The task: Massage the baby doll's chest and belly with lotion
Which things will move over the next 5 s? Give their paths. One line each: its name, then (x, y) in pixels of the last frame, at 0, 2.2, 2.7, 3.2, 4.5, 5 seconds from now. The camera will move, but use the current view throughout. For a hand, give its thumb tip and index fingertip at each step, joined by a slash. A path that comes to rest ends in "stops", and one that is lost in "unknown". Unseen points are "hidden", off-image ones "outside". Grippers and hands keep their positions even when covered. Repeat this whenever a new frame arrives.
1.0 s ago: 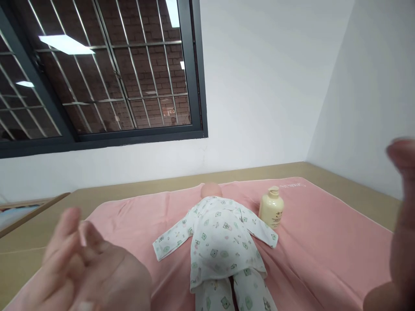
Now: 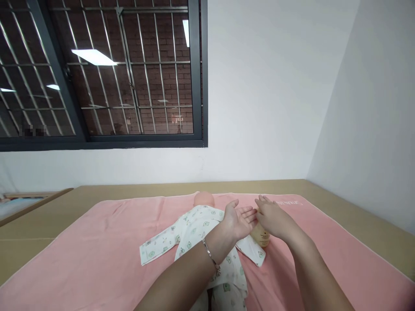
right hand: (261, 209)/(255, 201) (200, 241)/(203, 203) (160, 275)/(157, 241) (207, 204)/(207, 192) (198, 222)/(193, 210) (199, 227)/(192, 214)

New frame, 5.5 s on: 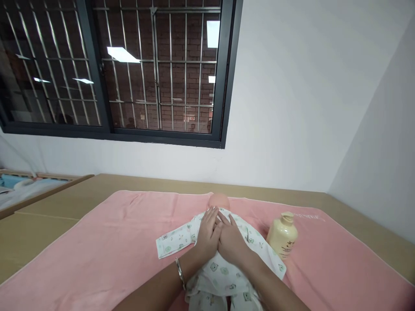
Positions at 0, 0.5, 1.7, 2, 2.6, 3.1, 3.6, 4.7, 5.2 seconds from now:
left hand: (220, 223)/(220, 208) (213, 219)/(214, 209) (217, 222)/(218, 212) (216, 224)/(218, 216) (217, 223)/(216, 214) (216, 223)/(217, 220) (216, 223)/(216, 218) (217, 224)/(217, 215) (216, 224)/(218, 215)
right hand: (215, 233)/(206, 216) (217, 229)/(213, 217) (223, 221)/(226, 212) (223, 225)/(225, 215) (225, 222)/(228, 220) (225, 225)/(225, 226) (225, 223)/(226, 219) (226, 223)/(227, 222) (226, 230)/(224, 222)

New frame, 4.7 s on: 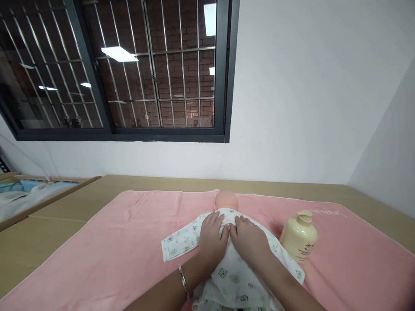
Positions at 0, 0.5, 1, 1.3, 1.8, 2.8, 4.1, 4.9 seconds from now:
right hand: (234, 223)/(235, 221) (234, 231)/(231, 221) (231, 227)/(228, 216) (232, 220)/(230, 210) (232, 220)/(230, 210) (232, 221)/(230, 211) (231, 222)/(230, 210) (234, 224)/(232, 217)

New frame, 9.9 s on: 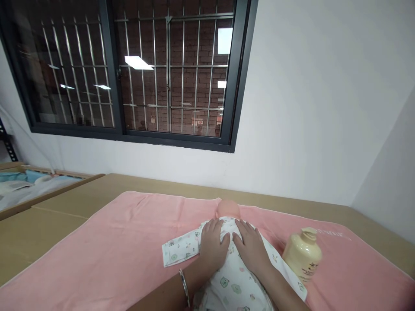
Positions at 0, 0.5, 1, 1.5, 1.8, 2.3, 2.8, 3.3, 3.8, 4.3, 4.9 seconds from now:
left hand: (225, 233)/(224, 221) (225, 233)/(223, 221) (225, 231)/(227, 222) (225, 232)/(224, 220) (225, 233)/(231, 224) (225, 233)/(226, 221) (226, 234)/(225, 221) (225, 234)/(223, 221) (225, 236)/(225, 223) stops
right hand: (236, 233)/(234, 221) (236, 233)/(234, 221) (237, 232)/(236, 220) (237, 234)/(235, 224) (236, 235)/(232, 223) (236, 233)/(235, 221) (236, 231)/(236, 222) (237, 232)/(240, 233) (235, 234)/(240, 227) (236, 235)/(240, 231) (236, 233)/(238, 232)

